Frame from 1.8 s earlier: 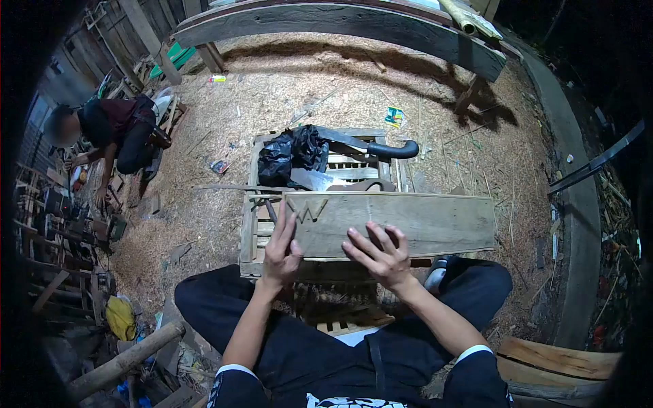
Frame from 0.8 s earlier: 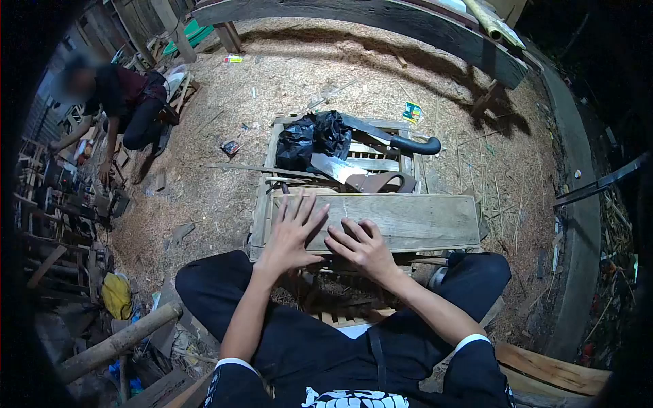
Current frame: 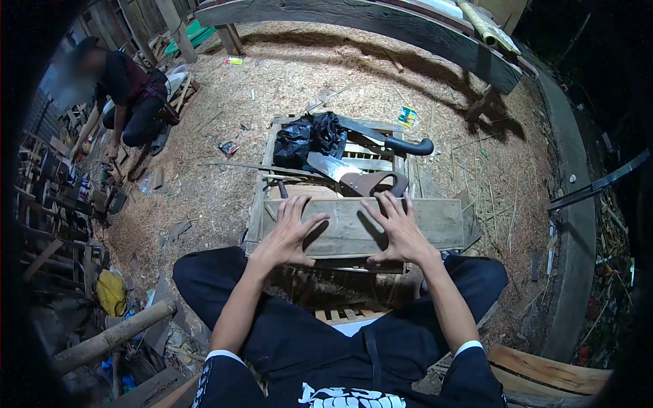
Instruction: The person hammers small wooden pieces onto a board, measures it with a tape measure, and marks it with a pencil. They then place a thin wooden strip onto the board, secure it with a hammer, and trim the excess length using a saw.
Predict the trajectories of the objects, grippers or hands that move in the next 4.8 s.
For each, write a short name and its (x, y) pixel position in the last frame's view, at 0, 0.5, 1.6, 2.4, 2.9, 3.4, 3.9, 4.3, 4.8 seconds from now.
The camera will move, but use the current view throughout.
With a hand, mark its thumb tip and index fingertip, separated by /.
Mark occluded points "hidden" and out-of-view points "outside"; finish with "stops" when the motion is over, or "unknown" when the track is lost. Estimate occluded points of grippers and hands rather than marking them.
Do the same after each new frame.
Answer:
wooden board with small attached pieces: (362, 227) (349, 243) (355, 235) (390, 236) (346, 239) (335, 239) (336, 240) (336, 240) (342, 238)
blue and pink tape measure: hidden hidden hidden hidden hidden (314, 163) (310, 165) (293, 155) (373, 223)
left hand: (310, 259)/(330, 211) (305, 277)/(306, 222) (314, 261)/(329, 209) (286, 198)/(286, 188) (304, 215)/(303, 200) (294, 204)/(292, 188) (295, 210)/(293, 193) (300, 216)/(295, 196) (307, 268)/(324, 214)
right hand: (372, 259)/(363, 199) (352, 271)/(346, 215) (364, 268)/(332, 210) (401, 268)/(382, 225) (346, 270)/(313, 236) (326, 179)/(322, 164) (323, 168)/(304, 156) (303, 163)/(292, 131) (356, 239)/(371, 202)

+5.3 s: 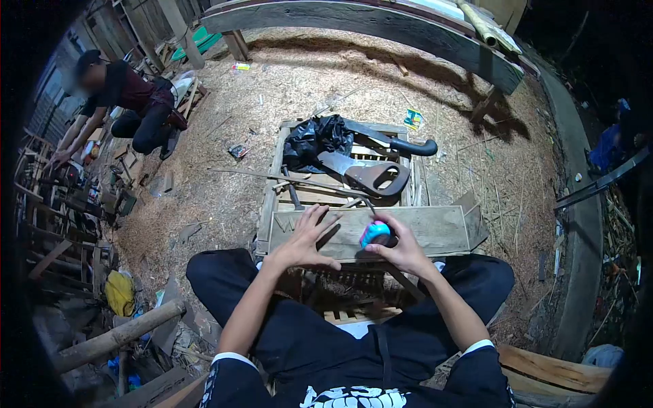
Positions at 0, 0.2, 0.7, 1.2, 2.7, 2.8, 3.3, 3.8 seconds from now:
blue and pink tape measure: (375, 236) (359, 231) (320, 239) (320, 241) (319, 257) (319, 261) (320, 261) (318, 269)
left hand: (337, 263)/(341, 213) (325, 233)/(329, 211) (310, 233)/(319, 217) (309, 224)/(313, 222) (287, 202)/(277, 201) (290, 201)/(281, 201) (304, 216)/(298, 199) (303, 247)/(298, 207)
right hand: (366, 244)/(373, 216) (359, 244)/(353, 235) (330, 257)/(323, 254) (321, 248)/(318, 226) (313, 261)/(315, 242) (312, 265)/(315, 245) (311, 261)/(316, 242) (307, 272)/(312, 253)

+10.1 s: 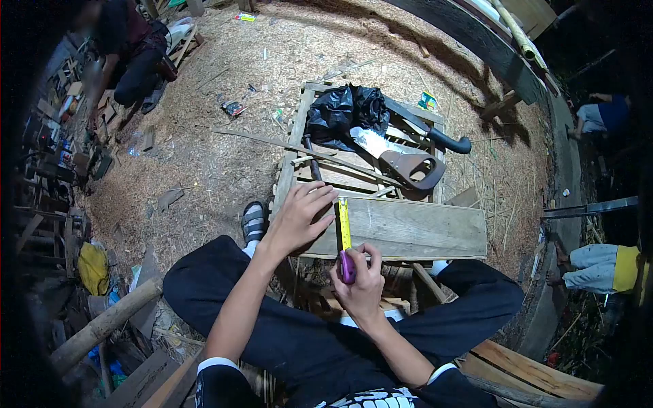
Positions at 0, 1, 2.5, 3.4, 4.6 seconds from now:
wooden board with small attached pieces: (385, 228) (400, 229) (384, 238) stops
blue and pink tape measure: (346, 266) (438, 231) (432, 219) (409, 183) hidden
thin wooden strip: hidden hidden (410, 200) hidden (394, 186)
left hand: (331, 214)/(335, 190) (369, 263)/(396, 209) (358, 273)/(370, 225) (352, 203)/(353, 184) (385, 218)/(382, 205)
right hand: (336, 265)/(348, 248) (431, 229)/(440, 209) (421, 226)/(422, 212) (399, 192)/(397, 187) (404, 201)/(409, 200)

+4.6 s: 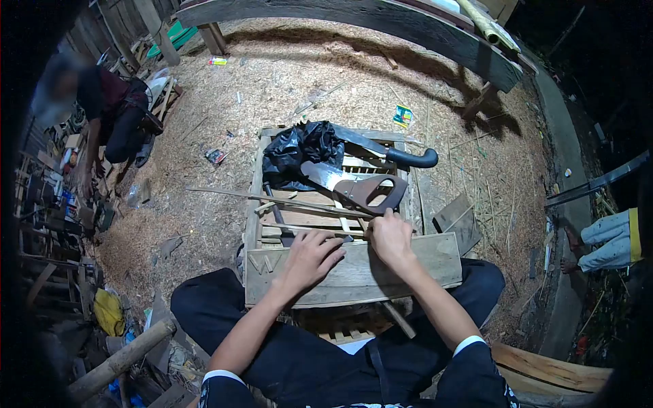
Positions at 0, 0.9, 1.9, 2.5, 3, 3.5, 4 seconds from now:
blue and pink tape measure: hidden (377, 223) (387, 260) (383, 253) (390, 248) (390, 246) (398, 243)
thin wooden strip: (358, 216) (358, 210) (366, 249) (362, 253) (368, 246) stops
left hand: (343, 253)/(340, 240) (352, 251)/(348, 239) (359, 257)/(374, 238) (352, 263)/(355, 253) (353, 250)/(353, 240) (348, 242)/(344, 227) (334, 235)/(335, 228)
right hand: (370, 230)/(376, 228) (364, 218)/(371, 214) (371, 268)/(363, 260) (369, 257)/(368, 246) (378, 252)/(378, 241) (376, 251)/(378, 241) (391, 245)/(401, 225)

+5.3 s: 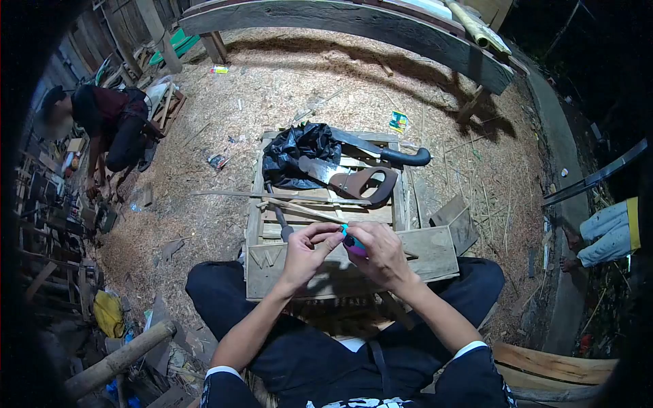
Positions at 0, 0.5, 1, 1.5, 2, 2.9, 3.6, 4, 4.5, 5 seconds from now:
blue and pink tape measure: (354, 243) (374, 242) (373, 241) (373, 237) (370, 237) (369, 238) (373, 237) (372, 240) (359, 237) (358, 225)
thin wooden strip: (373, 245) (367, 231) (360, 228) (358, 227) (355, 226) (354, 227) (357, 239) (354, 244) (339, 241) (319, 214)
left hand: (340, 234)/(340, 223) (324, 224)/(322, 215) (331, 226)/(325, 212) (332, 233)/(322, 202) (329, 232)/(316, 197) (328, 234)/(311, 195) (335, 239)/(332, 228) (339, 247)/(336, 241) (319, 250)/(318, 241) (285, 237)/(282, 229)
right hand: (348, 248)/(347, 224) (368, 246)/(364, 229) (367, 247)/(359, 233) (363, 245)/(358, 227) (362, 247)/(354, 228) (358, 250)/(353, 231) (363, 244)/(359, 226) (364, 248)/(358, 230) (353, 247)/(344, 229) (352, 228)/(350, 207)

